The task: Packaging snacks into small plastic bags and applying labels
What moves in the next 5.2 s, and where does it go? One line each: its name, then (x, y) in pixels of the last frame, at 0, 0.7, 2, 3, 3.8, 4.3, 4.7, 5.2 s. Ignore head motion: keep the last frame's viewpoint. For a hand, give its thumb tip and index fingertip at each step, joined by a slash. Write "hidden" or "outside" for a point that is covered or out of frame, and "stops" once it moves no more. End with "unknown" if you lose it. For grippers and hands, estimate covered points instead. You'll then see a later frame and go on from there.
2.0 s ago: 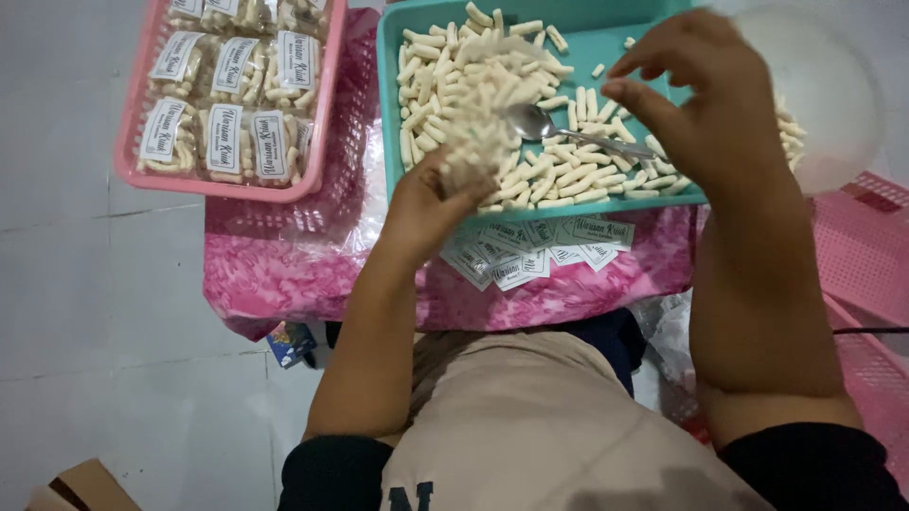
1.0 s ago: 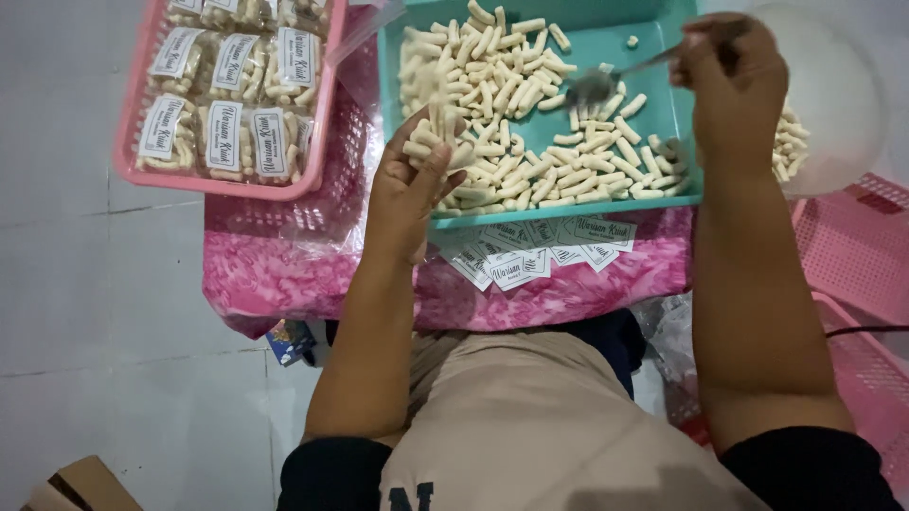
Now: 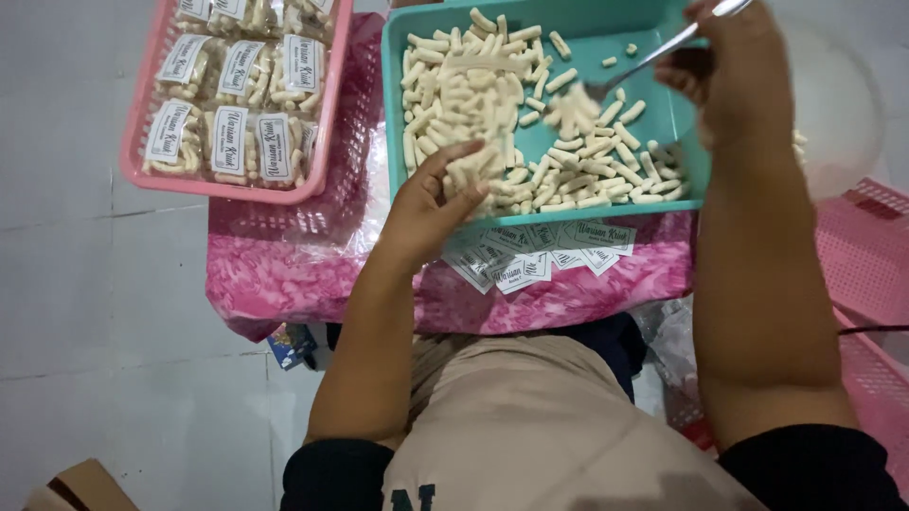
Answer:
metal spoon: (646, 60) hidden hidden (628, 39) (613, 3) (564, 102) (623, 58) (553, 19)
small clear plastic bag of snack sticks: (479, 125) (502, 153) (439, 94) (474, 114) (441, 90) (437, 97) (465, 104) (493, 126)
left hand: (485, 193)/(483, 146) (502, 198)/(500, 155) (465, 168)/(442, 126) (481, 181)/(460, 141) (461, 152)/(435, 120) (460, 158)/(438, 119) (471, 168)/(447, 130) (497, 178)/(480, 142)

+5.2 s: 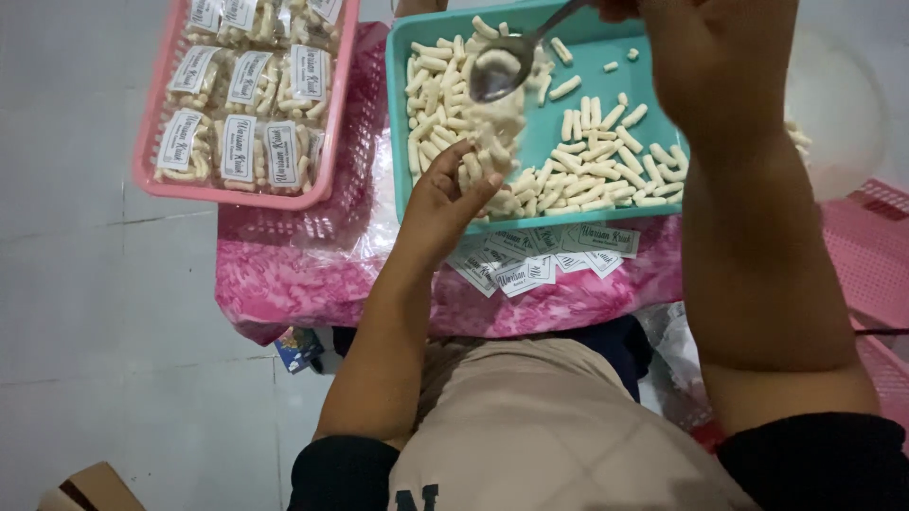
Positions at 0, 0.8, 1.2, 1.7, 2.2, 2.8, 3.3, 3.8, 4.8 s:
metal spoon: (545, 27) (658, 47) (533, 145) stops
small clear plastic bag of snack sticks: (491, 131) (472, 86) (433, 92) (432, 108) (455, 118) (494, 138) (499, 170) (502, 193) (498, 199)
left hand: (496, 182)/(479, 147) (479, 144)/(456, 104) (456, 152)/(438, 115) (447, 163)/(428, 128) (469, 181)/(459, 140) (507, 205)/(491, 160) (491, 186)/(484, 150) (489, 184)/(484, 155) (494, 184)/(498, 166)
right hand: outside (765, 6)/outside (654, 161)/(666, 151) (500, 253)/(507, 241) (537, 184)/(550, 147) (515, 188)/(518, 174) (498, 197)/(503, 176) (507, 199)/(510, 179) (520, 171)/(513, 144)

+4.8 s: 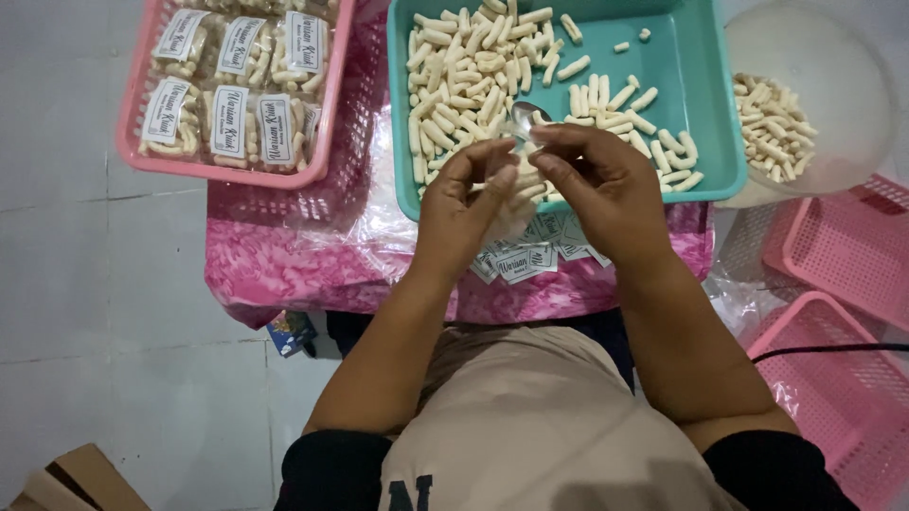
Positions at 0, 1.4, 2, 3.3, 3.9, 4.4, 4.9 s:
small clear plastic bag of snack sticks: (517, 187) (518, 212) (535, 201) (473, 274) (463, 251) (458, 244) (451, 250)
white printed paper label: hidden hidden hidden hidden (642, 216) (555, 248) (538, 241)
left hand: (514, 172)/(519, 153) (510, 178)/(528, 163) (535, 231)/(544, 197) (474, 320)/(478, 280) (468, 291)/(459, 232) (434, 266)/(428, 220) (422, 251)/(418, 220)
right hand: (542, 159)/(536, 131) (541, 183)/(543, 143) (561, 192)/(570, 155) (611, 239)/(632, 233) (662, 231)/(670, 218) (575, 250)/(574, 223) (554, 241)/(554, 217)

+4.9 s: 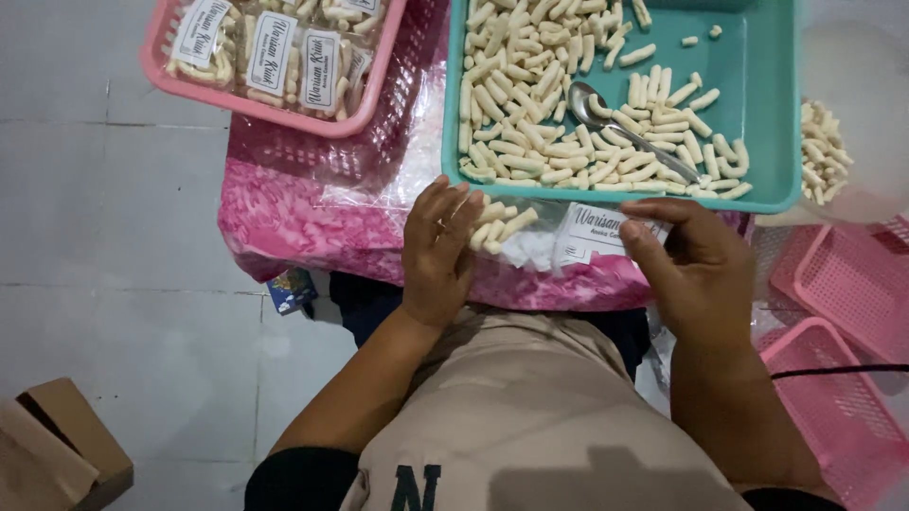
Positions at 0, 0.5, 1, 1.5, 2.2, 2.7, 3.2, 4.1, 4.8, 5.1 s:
small clear plastic bag of snack sticks: (511, 231) (524, 235) (551, 225) (543, 243) (545, 245) (541, 247) stops
white printed paper label: (608, 234) (552, 246) (604, 233) (591, 250) (557, 255) (542, 258) (533, 266) stops
left hand: (475, 228)/(485, 194) (493, 230)/(499, 197) (514, 259)/(470, 190) (512, 254)/(511, 210) (517, 256)/(520, 218) (508, 250)/(519, 217) (512, 262)/(521, 236) (512, 261)/(514, 223) (509, 268)/(510, 227) (513, 269)/(518, 230)
right hand: (626, 236)/(629, 211) (596, 241)/(568, 232) (601, 246)/(612, 280) (598, 256)/(601, 238) (590, 254)/(596, 238) (582, 259)/(591, 243) (577, 259)/(581, 254) (589, 249)/(608, 227) (606, 266)/(608, 235) (597, 245)/(589, 231)

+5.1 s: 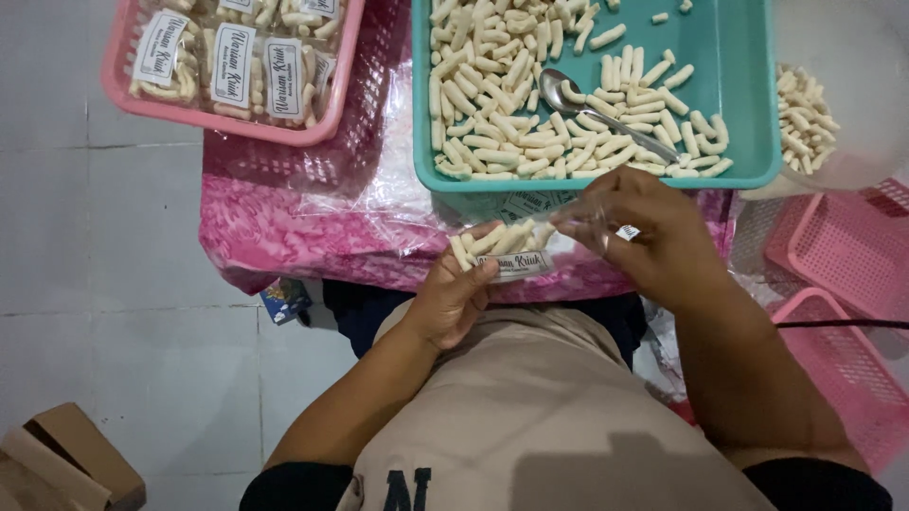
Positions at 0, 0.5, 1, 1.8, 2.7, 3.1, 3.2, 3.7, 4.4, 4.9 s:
small clear plastic bag of snack sticks: (514, 246) (512, 243) (510, 245) (509, 236) (514, 281) (519, 244) (519, 247) (514, 274) (500, 325) (517, 334)
white printed paper label: (513, 264) (506, 259) (506, 259) (493, 249) hidden hidden hidden (516, 283) (504, 330) (522, 341)
left hand: (492, 267)/(497, 227) (485, 264)/(490, 223) (483, 260)/(487, 218) (484, 256)/(483, 212) (517, 323)/(539, 251) (522, 284)/(520, 237) (531, 281)/(520, 235) (498, 248)/(505, 244) (485, 287)/(493, 279) (484, 304)/(480, 247)
right hand: (571, 238)/(562, 224) (594, 235)/(577, 217) (606, 244)/(596, 222) (533, 255)/(543, 235) (571, 294)/(546, 290) (573, 260)/(586, 206) (550, 264)/(557, 225) (533, 254)/(545, 218) (532, 291)/(518, 285) (520, 301)/(521, 292)

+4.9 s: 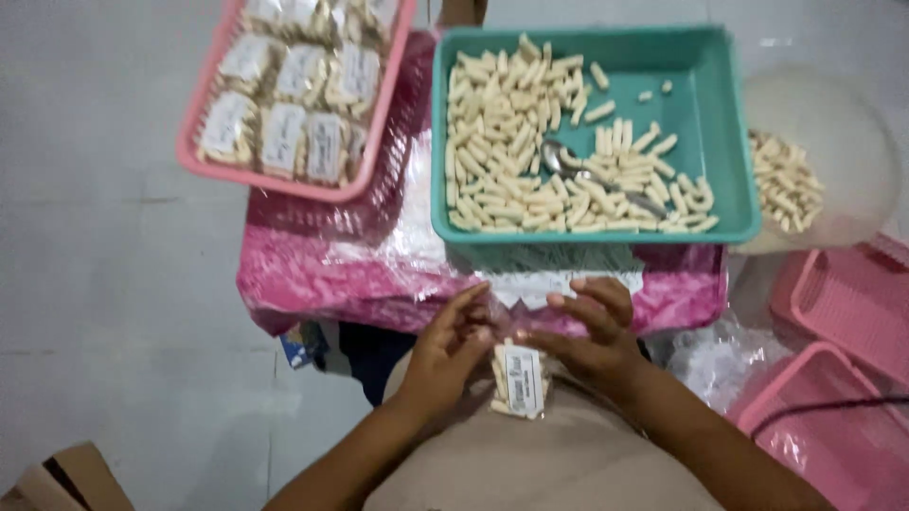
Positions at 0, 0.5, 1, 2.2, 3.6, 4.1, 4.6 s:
small clear plastic bag of snack sticks: (520, 372) (527, 394) (529, 404) (310, 182) hidden hidden hidden
white printed paper label: (524, 379) (531, 399) (532, 412) (315, 181) hidden hidden hidden
left hand: (488, 342)/(485, 289) (521, 355)/(526, 342) (511, 383)/(527, 367) (296, 199)/(278, 179) (392, 58)/(381, 23) unknown
right hand: (523, 340)/(522, 331) (531, 361)/(531, 351) (548, 384)/(538, 370) (572, 364)/(550, 350) (558, 367)/(539, 351) (551, 338)/(535, 309) (411, 318)/(379, 334)

